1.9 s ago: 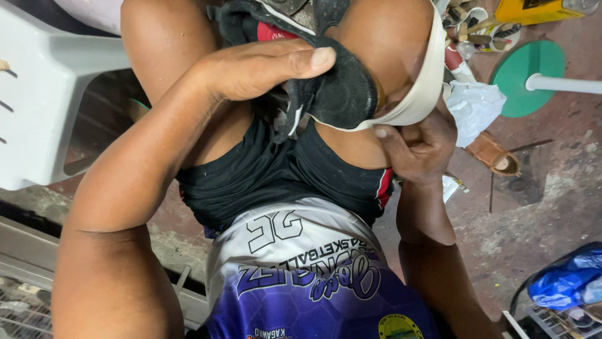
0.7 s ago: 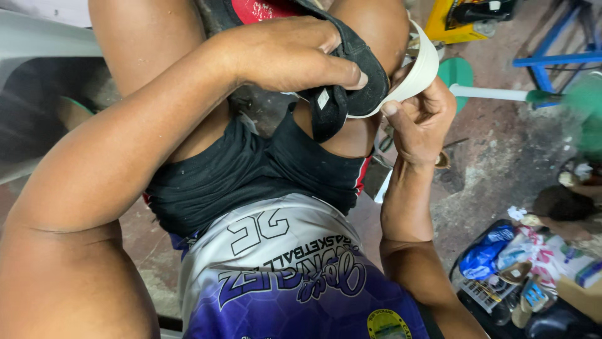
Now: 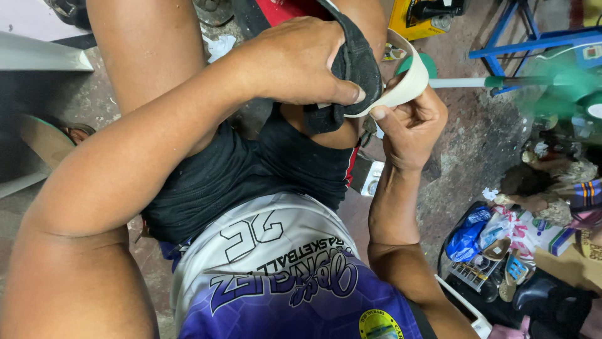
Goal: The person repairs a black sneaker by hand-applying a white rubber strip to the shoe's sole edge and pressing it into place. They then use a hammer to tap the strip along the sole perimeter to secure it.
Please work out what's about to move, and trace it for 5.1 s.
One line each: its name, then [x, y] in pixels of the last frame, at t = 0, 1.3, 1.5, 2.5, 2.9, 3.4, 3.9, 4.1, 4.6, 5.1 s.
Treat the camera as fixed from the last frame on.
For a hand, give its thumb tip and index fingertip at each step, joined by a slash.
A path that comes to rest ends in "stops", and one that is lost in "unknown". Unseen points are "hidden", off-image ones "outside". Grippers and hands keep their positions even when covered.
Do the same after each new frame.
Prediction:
black sneaker with white side stripe: [350, 49] [346, 54] [344, 54] [337, 59] [340, 58] [331, 52] [330, 56] [332, 56] [328, 54] [320, 56]
white rubber strip: [410, 81] [402, 71] [399, 70] [392, 70] [395, 70] [386, 82] [388, 85] [387, 87] [386, 86] [381, 82]
left hand: [354, 98]/[338, 62] [351, 116]/[308, 78] [348, 108]/[324, 80] [338, 117]/[321, 99] [329, 121]/[312, 92] [331, 125]/[318, 56] [317, 129]/[318, 63] [319, 132]/[322, 66] [315, 139]/[326, 76] [317, 137]/[320, 79]
right hand: [375, 109]/[391, 87] [375, 98]/[385, 72] [375, 100]/[384, 74] [375, 95]/[379, 69] [375, 96]/[379, 73] [353, 109]/[363, 92] [353, 110]/[364, 94] [349, 109]/[360, 95] [342, 117]/[355, 105] [341, 115]/[353, 96]

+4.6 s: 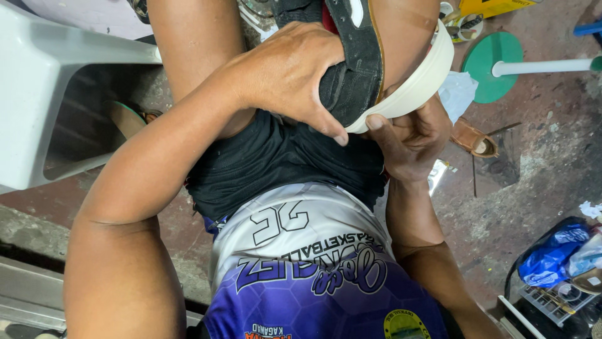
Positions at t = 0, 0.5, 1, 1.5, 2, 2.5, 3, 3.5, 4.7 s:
black sneaker with white side stripe: [357, 49] [348, 50] [349, 52] [352, 48] [333, 15] [315, 23] [311, 24] [306, 38] [304, 56]
white rubber strip: [423, 83] [418, 78] [423, 84] [432, 90] [413, 82] [394, 76] [388, 71] [393, 60] [378, 72]
left hand: [339, 138]/[355, 72] [340, 136]/[347, 75] [341, 145]/[350, 85] [346, 156]/[362, 88] [337, 153]/[349, 85] [329, 154]/[343, 80] [340, 140]/[343, 70] [324, 143]/[335, 81] [328, 148]/[330, 109]
right hand: [370, 117]/[386, 104] [369, 115]/[385, 94] [369, 118]/[384, 103] [372, 126]/[389, 109] [365, 118]/[386, 87] [357, 107]/[367, 87] [354, 107]/[363, 90] [357, 96]/[368, 73] [340, 118]/[351, 110]

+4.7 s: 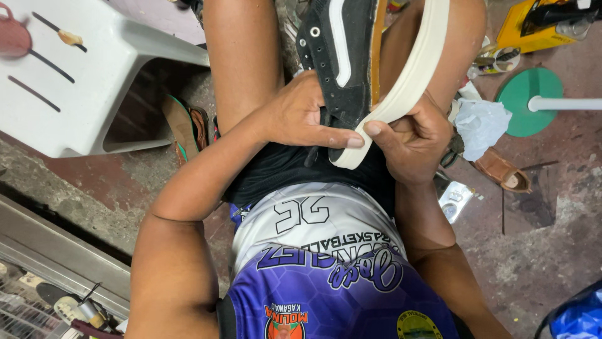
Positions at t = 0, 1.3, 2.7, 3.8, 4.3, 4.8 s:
black sneaker with white side stripe: [346, 62] [340, 57] outside outside outside outside
white rubber strip: [410, 83] [387, 88] [432, 43] [430, 13] [408, 15] [432, 10]
left hand: [356, 145]/[362, 111] [350, 140]/[350, 113] [355, 92]/[354, 74] [359, 82]/[350, 78] [342, 84]/[344, 65] [345, 73]/[348, 40]
right hand: [370, 120]/[382, 116] [368, 118]/[376, 115] [377, 70]/[409, 47] [371, 68]/[392, 47] [364, 59]/[382, 42] [364, 58]/[385, 45]

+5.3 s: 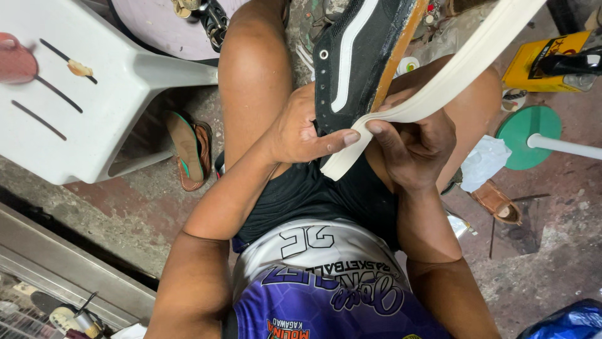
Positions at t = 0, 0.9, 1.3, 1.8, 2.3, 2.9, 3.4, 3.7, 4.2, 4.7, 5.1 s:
black sneaker with white side stripe: [357, 68] [358, 72] [356, 85] [351, 91] [344, 94] [344, 90] [340, 90] [338, 91] stops
white rubber strip: [438, 92] [446, 102] [443, 116] [423, 116] [403, 107] [409, 104] [404, 106] [387, 99] [381, 102] [386, 101] [388, 98]
left hand: [352, 137]/[356, 111] [348, 132]/[360, 86] [337, 122]/[348, 93] [329, 123]/[338, 96] [330, 122]/[337, 97] [342, 143]/[340, 93] [342, 139]/[332, 94] [343, 140]/[332, 100] [339, 140]/[330, 101] [341, 139]/[335, 100] [341, 138]/[337, 97]
right hand: [369, 121]/[383, 117] [391, 132]/[401, 120] [390, 139]/[392, 133] [377, 134]/[380, 130] [361, 138]/[382, 129] [359, 135]/[374, 128] [354, 136]/[365, 124] [364, 130]/[376, 119] [354, 123]/[372, 114] [361, 118]/[377, 109] [361, 116]/[377, 107]

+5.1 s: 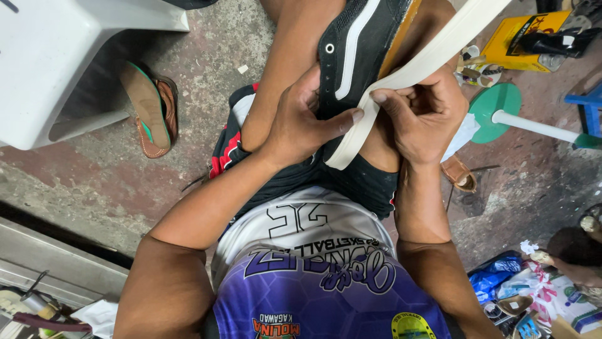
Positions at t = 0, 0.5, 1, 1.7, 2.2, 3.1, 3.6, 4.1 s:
white rubber strip: [416, 70] [421, 69] [405, 68] [402, 65] [392, 66] stops
left hand: [359, 115]/[358, 62] [358, 114]/[353, 71] [366, 107]/[359, 78] [367, 102]/[362, 81] [366, 90]/[362, 81] [371, 91]/[371, 85] [375, 89]/[375, 86] [373, 96]/[373, 84]
right hand: [379, 88]/[401, 80] [382, 87]/[403, 80] [389, 88]/[399, 84] [386, 77]/[407, 66] [392, 82]/[404, 62] [385, 77]/[407, 70] [383, 77]/[401, 71] [399, 62]/[415, 56]

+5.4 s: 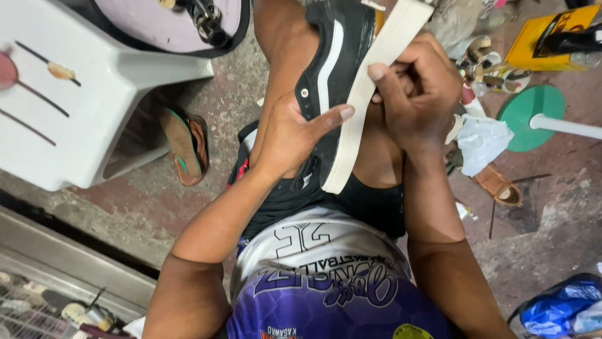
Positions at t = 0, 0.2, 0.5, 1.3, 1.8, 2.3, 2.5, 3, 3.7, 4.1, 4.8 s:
black sneaker with white side stripe: [335, 87] [335, 85] [335, 74] [339, 88] [341, 85] [342, 88] [343, 89] [348, 98] [351, 101] [353, 101] [359, 110]
white rubber strip: [363, 87] [363, 87] [364, 79] [367, 88] [369, 91] [370, 96] [369, 96] [369, 100] [373, 111] [376, 111] [380, 123]
left hand: [349, 111]/[349, 97] [346, 109]/[343, 75] [347, 101]/[343, 79] [345, 88]/[353, 81] [346, 85]/[350, 89] [346, 89]/[349, 96] [348, 87]/[351, 90] [356, 84]/[360, 78] [360, 96]/[368, 88] [366, 103]/[355, 107] [381, 122]/[338, 124]
right hand: [374, 57]/[380, 58] [388, 71]/[387, 51] [361, 99]/[389, 49] [382, 74]/[398, 63] [378, 71]/[400, 66] [378, 70]/[400, 72] [378, 69]/[399, 68] [384, 80]/[396, 62] [384, 80]/[403, 80] [384, 87]/[405, 87] [402, 96]/[416, 94]

